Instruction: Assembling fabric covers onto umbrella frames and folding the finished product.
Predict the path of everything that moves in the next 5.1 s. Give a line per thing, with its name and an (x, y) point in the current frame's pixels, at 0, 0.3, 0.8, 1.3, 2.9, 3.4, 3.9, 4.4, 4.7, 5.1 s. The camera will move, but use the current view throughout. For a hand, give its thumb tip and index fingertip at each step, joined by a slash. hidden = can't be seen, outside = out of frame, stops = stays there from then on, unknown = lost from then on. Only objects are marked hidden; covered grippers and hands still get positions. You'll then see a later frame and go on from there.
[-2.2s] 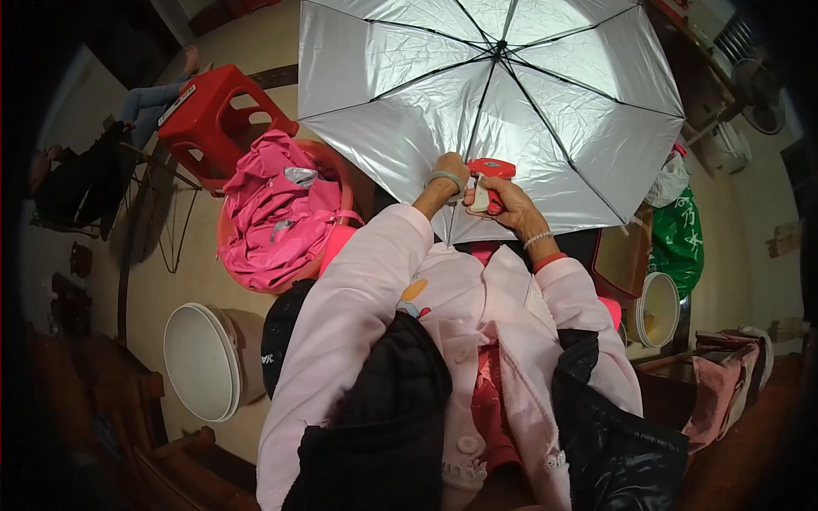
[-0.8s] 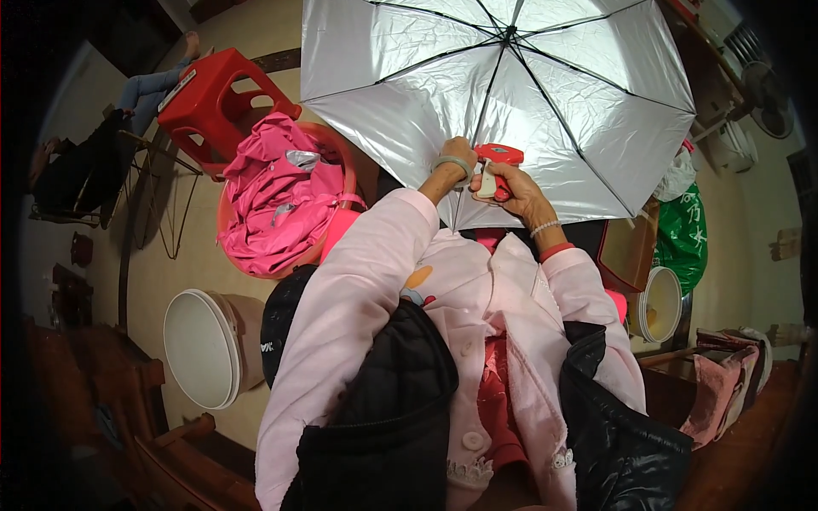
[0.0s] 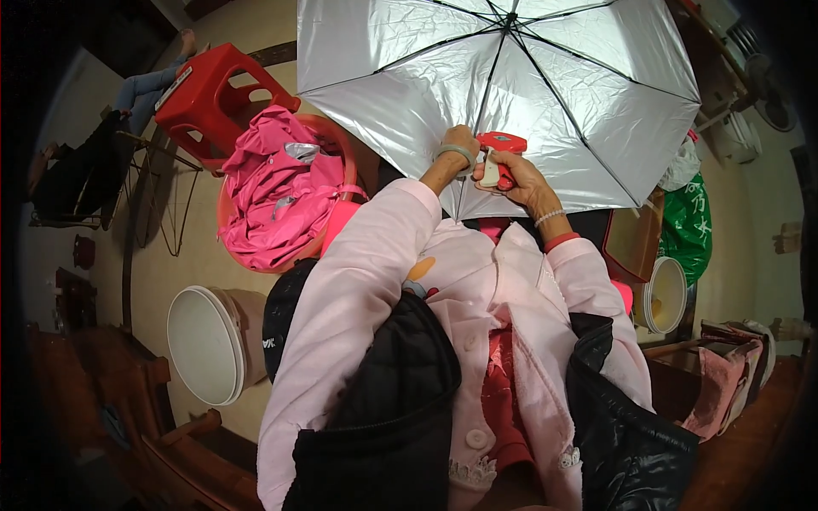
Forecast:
silver-lined open umbrella: (509, 38) (508, 38) (508, 38) (508, 38) (506, 38) (506, 37) (498, 60) (492, 42) (511, 49) (509, 55)
red tagging gun: (501, 151) (501, 151) (501, 149) (501, 150) (501, 150) (500, 152) (500, 150) (508, 133) (569, 103) (546, 113)
left hand: (472, 139)/(467, 142) (471, 141)/(467, 142) (472, 141)/(467, 141) (472, 139)/(467, 142) (469, 140)/(465, 143) (465, 140)/(466, 147) (468, 142)/(471, 150) (459, 136)/(455, 143) (409, 87)/(404, 80) (483, 124)/(467, 117)
right hand: (493, 153)/(483, 156) (493, 153)/(481, 159) (494, 152)/(481, 157) (493, 152)/(483, 157) (491, 152)/(481, 152) (487, 157)/(479, 156) (488, 156)/(489, 160) (500, 146)/(493, 148) (562, 119)/(569, 118) (535, 128)/(535, 139)

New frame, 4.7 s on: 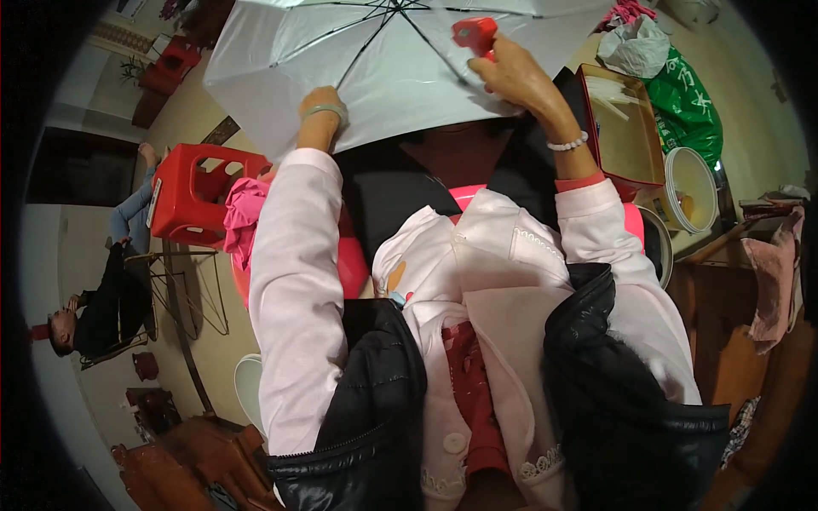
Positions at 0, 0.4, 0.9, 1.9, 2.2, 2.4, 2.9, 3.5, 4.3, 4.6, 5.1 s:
silver-lined open umbrella: (396, 20) (399, 26) (414, 22) (407, 19) (409, 12) (411, 11) (408, 10) (407, 10) (408, 7) stops
red tagging gun: (477, 38) (461, 61) (475, 63) outside (433, 31) (433, 45) stops
left hand: (336, 105)/(330, 101) (418, 101)/(403, 102) (421, 105)/(410, 104) (409, 70)/(403, 72) (404, 62)/(403, 64) (403, 61)/(403, 61) (402, 59)/(404, 58) (402, 57)/(403, 57) (405, 59)/(405, 57) stops
right hand: (477, 58)/(487, 53) (458, 82)/(467, 91) (471, 83)/(478, 89) (450, 12)/(457, 9) (421, 39)/(421, 43) (417, 51)/(417, 54) (415, 51)/(414, 55) (423, 47)/(417, 51) stops

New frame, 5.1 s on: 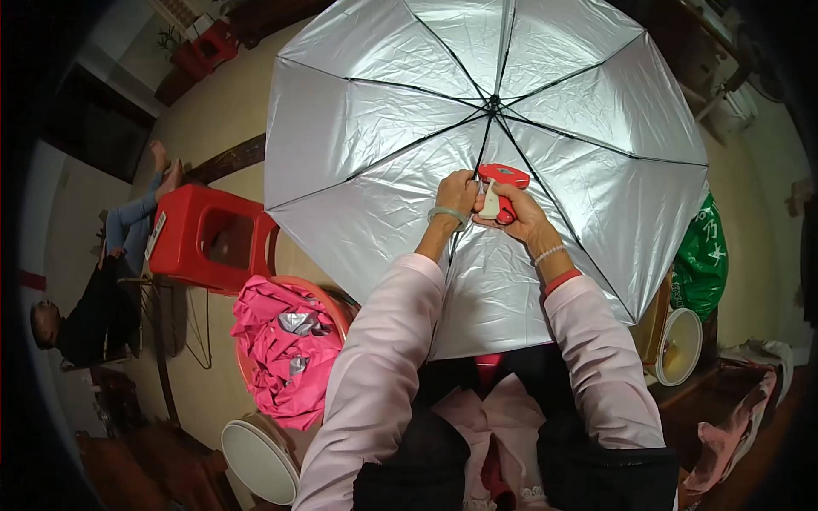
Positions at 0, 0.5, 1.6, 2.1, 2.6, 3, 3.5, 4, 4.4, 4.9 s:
silver-lined open umbrella: (492, 115) (492, 116) (491, 121) (493, 122) (486, 120) (477, 120) stops
red tagging gun: (502, 184) (504, 183) (502, 183) (560, 158) (519, 181) (505, 177) (502, 183) (502, 186) (503, 185) (499, 180)
right hand: (497, 186)/(484, 188) (496, 185)/(484, 186) (493, 186)/(483, 188) (547, 165)/(540, 165) (502, 185)/(500, 181) (489, 181)/(487, 180) stops

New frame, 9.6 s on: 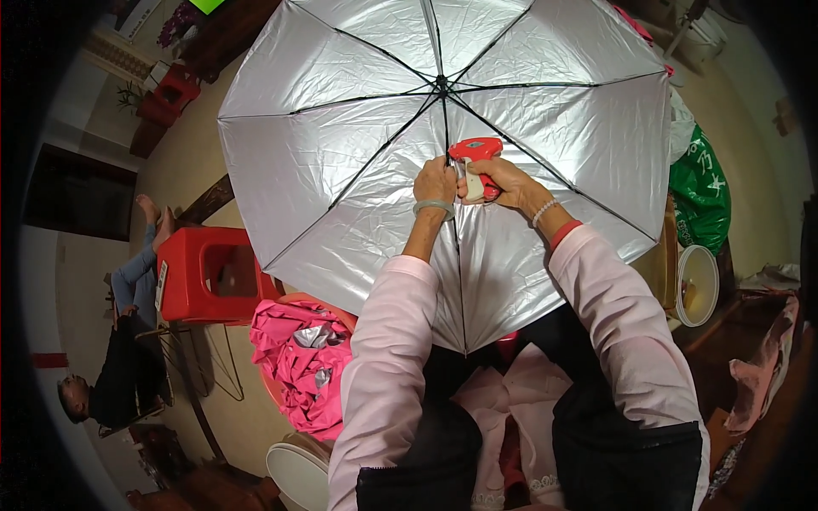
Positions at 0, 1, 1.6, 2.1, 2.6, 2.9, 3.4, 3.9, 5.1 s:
left hand: (449, 166)/(446, 163) (451, 160)/(446, 157) (453, 160)/(449, 155) (447, 159)/(444, 157) (452, 159)/(454, 157) (462, 157)/(461, 155) (470, 154)/(468, 155) (474, 154)/(467, 155) (460, 157)/(461, 157)
right hand: (471, 166)/(465, 167) (470, 162)/(469, 158) (478, 158)/(469, 158) (475, 159)/(465, 159) (474, 159)/(464, 161) (482, 155)/(472, 159) (485, 153)/(476, 155) (485, 152)/(477, 156) (481, 156)/(471, 160)

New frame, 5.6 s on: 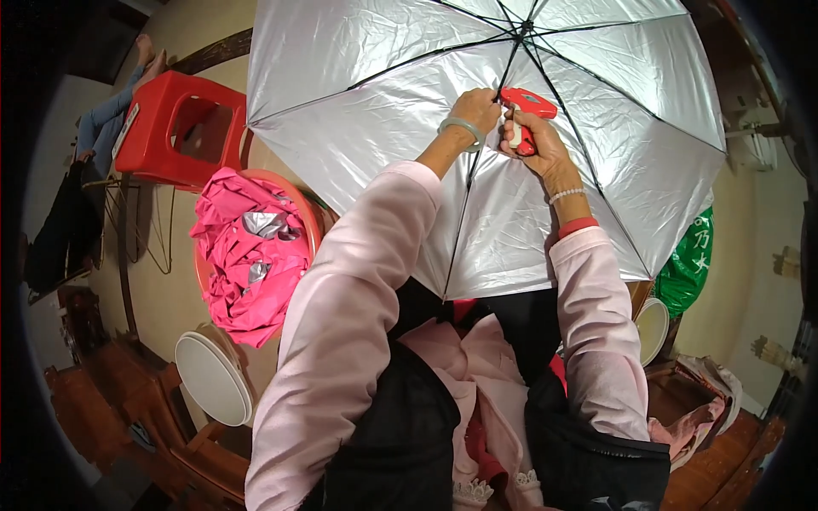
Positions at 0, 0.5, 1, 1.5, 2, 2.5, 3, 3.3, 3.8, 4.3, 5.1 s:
red tagging gun: (527, 111) (533, 111) (554, 111) (529, 110) stops
left hand: (496, 103)/(493, 102) (494, 100)/(491, 100) (477, 69)/(468, 67) (493, 101)/(492, 95) stops
right hand: (516, 112)/(510, 117) (527, 115)/(516, 115) (540, 115)/(533, 110) (512, 112)/(508, 110) (522, 112)/(512, 108) (523, 113)/(513, 109) (515, 112)/(506, 109) (511, 112)/(502, 109) (525, 112)/(511, 106) stops

